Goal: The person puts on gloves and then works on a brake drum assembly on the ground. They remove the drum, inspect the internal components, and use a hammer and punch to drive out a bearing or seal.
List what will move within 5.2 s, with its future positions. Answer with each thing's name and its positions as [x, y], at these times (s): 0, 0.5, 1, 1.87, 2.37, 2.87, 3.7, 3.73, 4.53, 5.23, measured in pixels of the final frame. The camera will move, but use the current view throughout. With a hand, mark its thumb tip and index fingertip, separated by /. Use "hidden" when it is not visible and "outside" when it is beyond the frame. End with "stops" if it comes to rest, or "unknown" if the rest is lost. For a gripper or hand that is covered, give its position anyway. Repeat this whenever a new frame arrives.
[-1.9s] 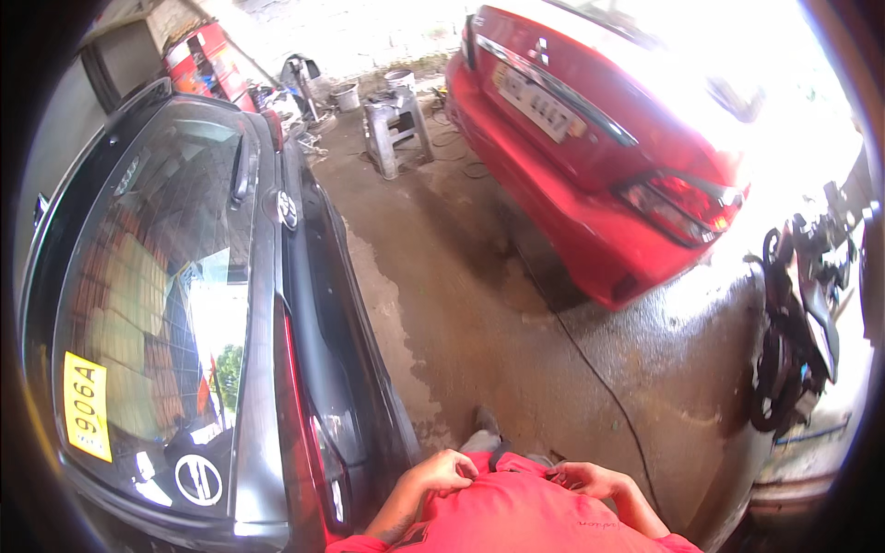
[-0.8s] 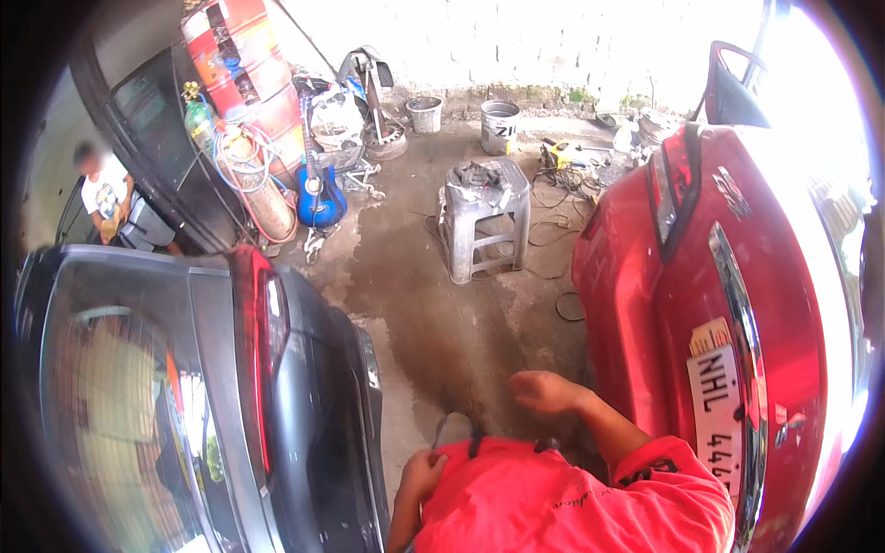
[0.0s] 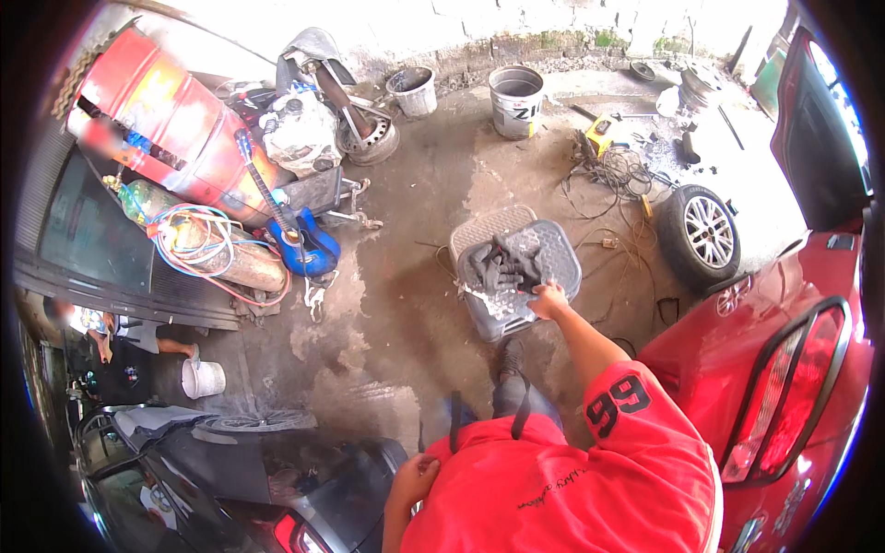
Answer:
dark gray work glove: [517, 265] [511, 255] [461, 310] [471, 278] [483, 262] [483, 246] [454, 213] [453, 209] [475, 194] [440, 261]
left hand: [437, 461]/[431, 458] [483, 297]/[470, 283] [449, 295]/[439, 302] [456, 311]/[446, 322] [468, 316]/[454, 325] [448, 293]/[444, 289] [459, 251]/[451, 239] [455, 249]/[449, 239] [439, 227]/[432, 226] [442, 263]/[436, 261]
right hand: [531, 304]/[534, 288] [510, 258]/[511, 231] [460, 306]/[466, 293] [474, 280]/[475, 284] [477, 263]/[483, 252] [486, 229]/[450, 210] [472, 174]/[420, 166] [473, 172]/[421, 163] [490, 165]/[493, 150] [432, 267]/[430, 276]

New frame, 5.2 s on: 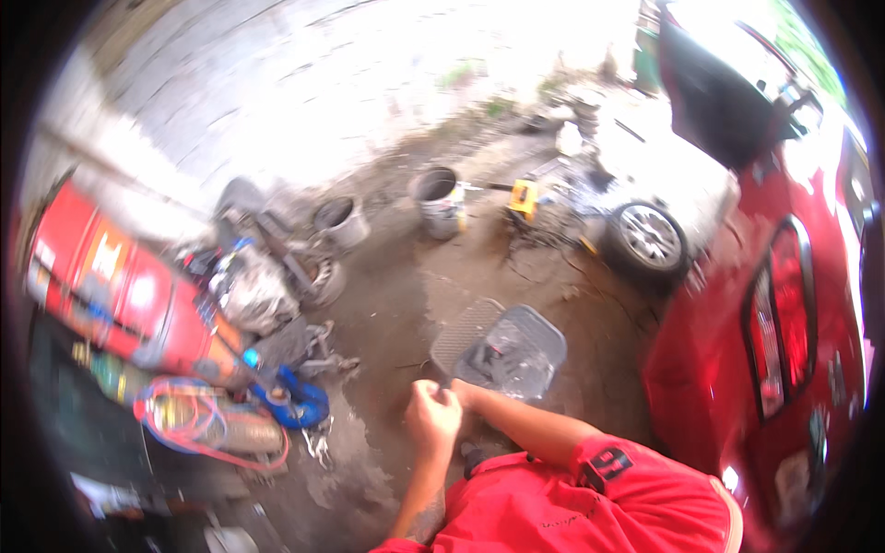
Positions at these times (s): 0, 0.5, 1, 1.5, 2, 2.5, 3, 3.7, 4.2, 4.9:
dark gray work glove: [442, 387] [470, 399] [469, 388] [459, 394] [448, 400] [437, 406] hidden hidden hidden hidden
dark gray work glove: [495, 357] [495, 357] [495, 357] [495, 357] [495, 357] [495, 357] [495, 357] [480, 366] [429, 428] [311, 395]
left hand: [452, 391]/[447, 391] [474, 413]/[464, 412] [465, 409]/[452, 401] [491, 383]/[487, 393] [471, 429]/[465, 440] [451, 431]/[441, 438] [413, 462]/[415, 462] [420, 482]/[420, 483] [402, 441]/[406, 439] [313, 390]/[313, 391]
right hand: [435, 394]/[435, 402] [472, 411]/[463, 409] [476, 413]/[475, 410] [499, 392]/[497, 391] [438, 435]/[430, 419] [413, 415]/[403, 385] [506, 390]/[512, 361] [485, 369]/[482, 365] [439, 416]/[426, 410] [321, 402]/[323, 402]

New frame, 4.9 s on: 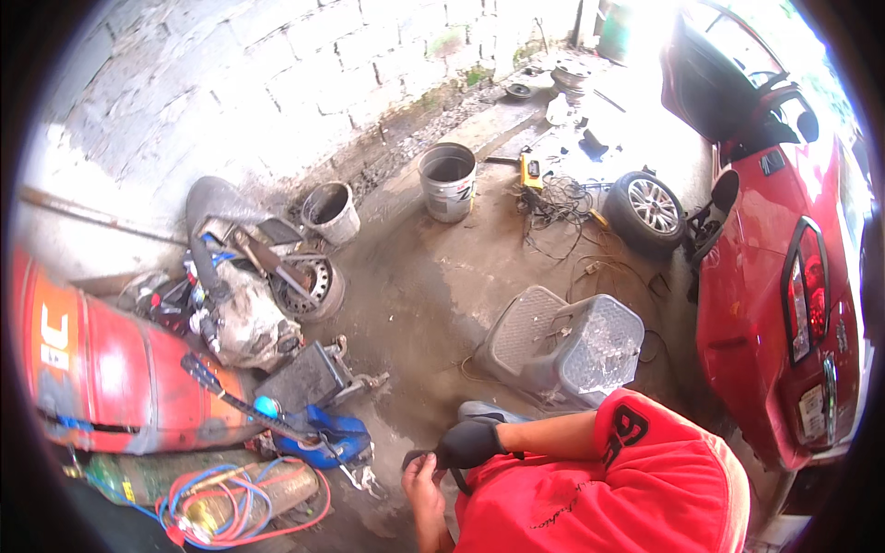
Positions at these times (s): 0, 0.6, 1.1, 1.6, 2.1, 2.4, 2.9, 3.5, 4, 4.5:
dark gray work glove: [422, 460] [413, 202] [461, 79] [524, 48] [527, 20] [508, 44] [493, 8] outside outside outside
left hand: [429, 456]/[428, 457] [404, 288]/[402, 289] [445, 163]/[439, 175] [504, 124]/[505, 129] [502, 93]/[508, 96] [502, 99]/[493, 107] [484, 62]/[488, 60] [525, 33]/[530, 36] [521, 13]/[527, 11] [535, 32]/[545, 38]
right hand: [448, 467]/[446, 464] [424, 297]/[420, 294] [450, 177]/[453, 174] [507, 124]/[509, 126] [516, 70]/[517, 81] [503, 86]/[504, 92] [492, 42]/[492, 44] [517, 28]/[517, 30] [517, 12]/[520, 17] [521, 19]/[523, 23]

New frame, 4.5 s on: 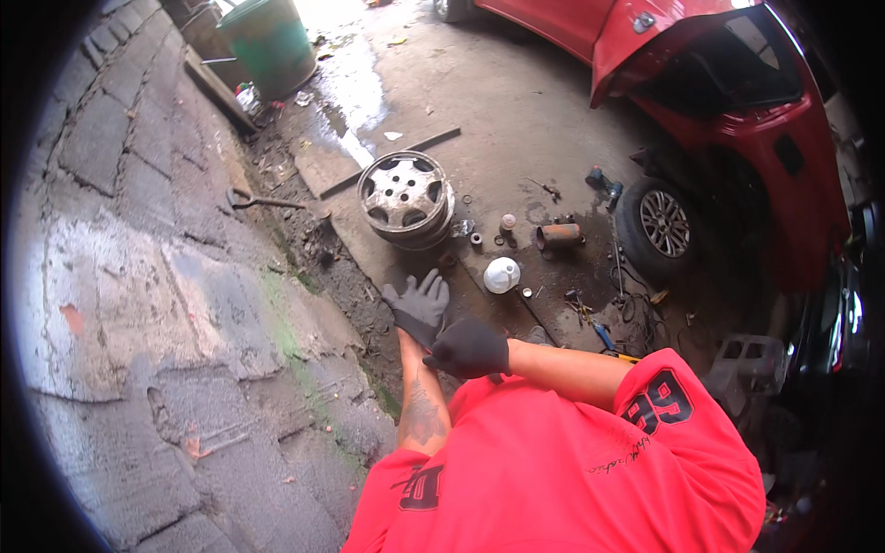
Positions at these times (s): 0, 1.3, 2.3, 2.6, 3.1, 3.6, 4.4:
red rear car door: [650, 41] [650, 41] [697, 67] stops
left hand: [387, 284]/[417, 265] [374, 366]/[398, 366] [411, 339]/[420, 345] [500, 286]/[495, 288] [541, 288]/[542, 295] [528, 279]/[533, 284] [525, 306]/[528, 314]
right hand: [432, 363]/[447, 359] [567, 115]/[570, 77] [725, 139]/[736, 131] [558, 243]/[546, 223] [525, 313]/[512, 293] [505, 317]/[502, 292] [508, 320]/[494, 303]

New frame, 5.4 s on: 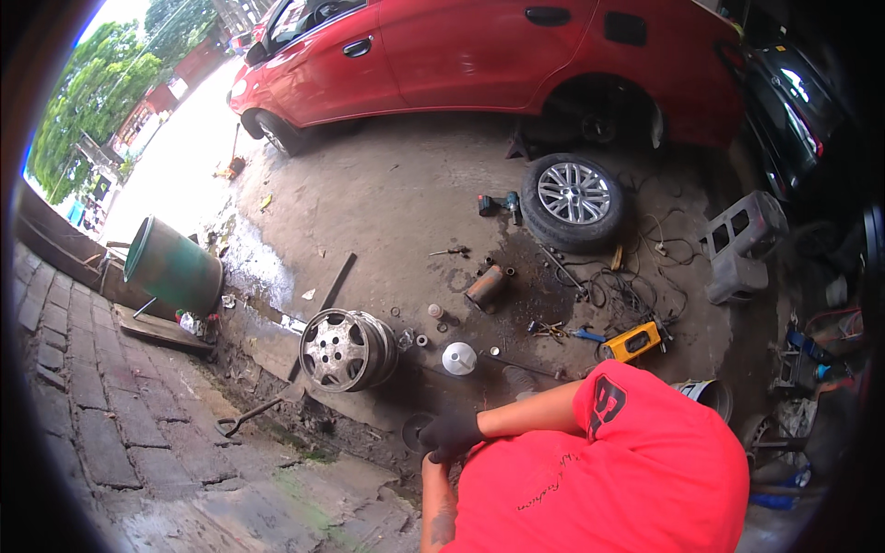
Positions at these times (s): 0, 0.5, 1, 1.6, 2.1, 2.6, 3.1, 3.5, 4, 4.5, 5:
left hand: [443, 445]/[458, 442] [449, 451]/[460, 452] [455, 457]/[456, 462] [451, 441]/[444, 445] [452, 429]/[443, 428] [467, 432]/[459, 429] [473, 435]/[463, 431] [461, 432]/[455, 436] [467, 421]/[461, 437] [460, 409]/[460, 425] [415, 399]/[439, 399]
right hand: [442, 459]/[427, 448] [441, 456]/[423, 446] [449, 450]/[437, 448] [459, 425]/[448, 415] [428, 451]/[414, 442] [449, 440]/[440, 434] [448, 475]/[439, 471] [472, 436]/[469, 430] [457, 455]/[445, 448] [439, 459]/[428, 447] [452, 472]/[451, 468]

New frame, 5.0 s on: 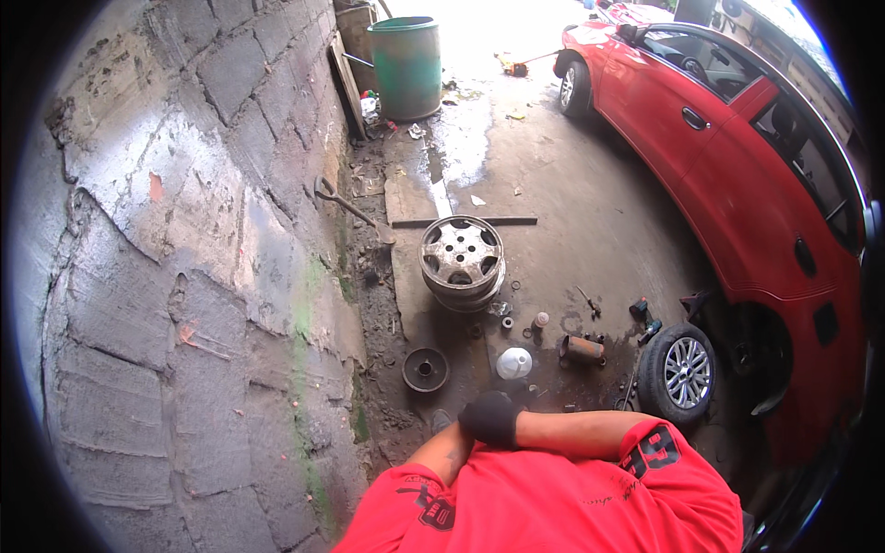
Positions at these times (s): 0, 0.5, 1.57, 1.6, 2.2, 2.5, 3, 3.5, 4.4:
left hand: [494, 351]/[500, 370] [465, 344]/[476, 368] [395, 376]/[418, 383] [392, 383]/[413, 392] [444, 457]/[449, 464] [447, 418]/[452, 425] [471, 450]/[474, 453] [464, 475]/[462, 475] [474, 477]/[469, 466]
right hand: [472, 423]/[473, 421] [476, 392]/[479, 364] [535, 376]/[528, 363] [541, 372]/[534, 361] [506, 405]/[503, 406] [477, 394]/[478, 398] [481, 424]/[483, 423] [513, 458]/[518, 457] [501, 468]/[487, 461]

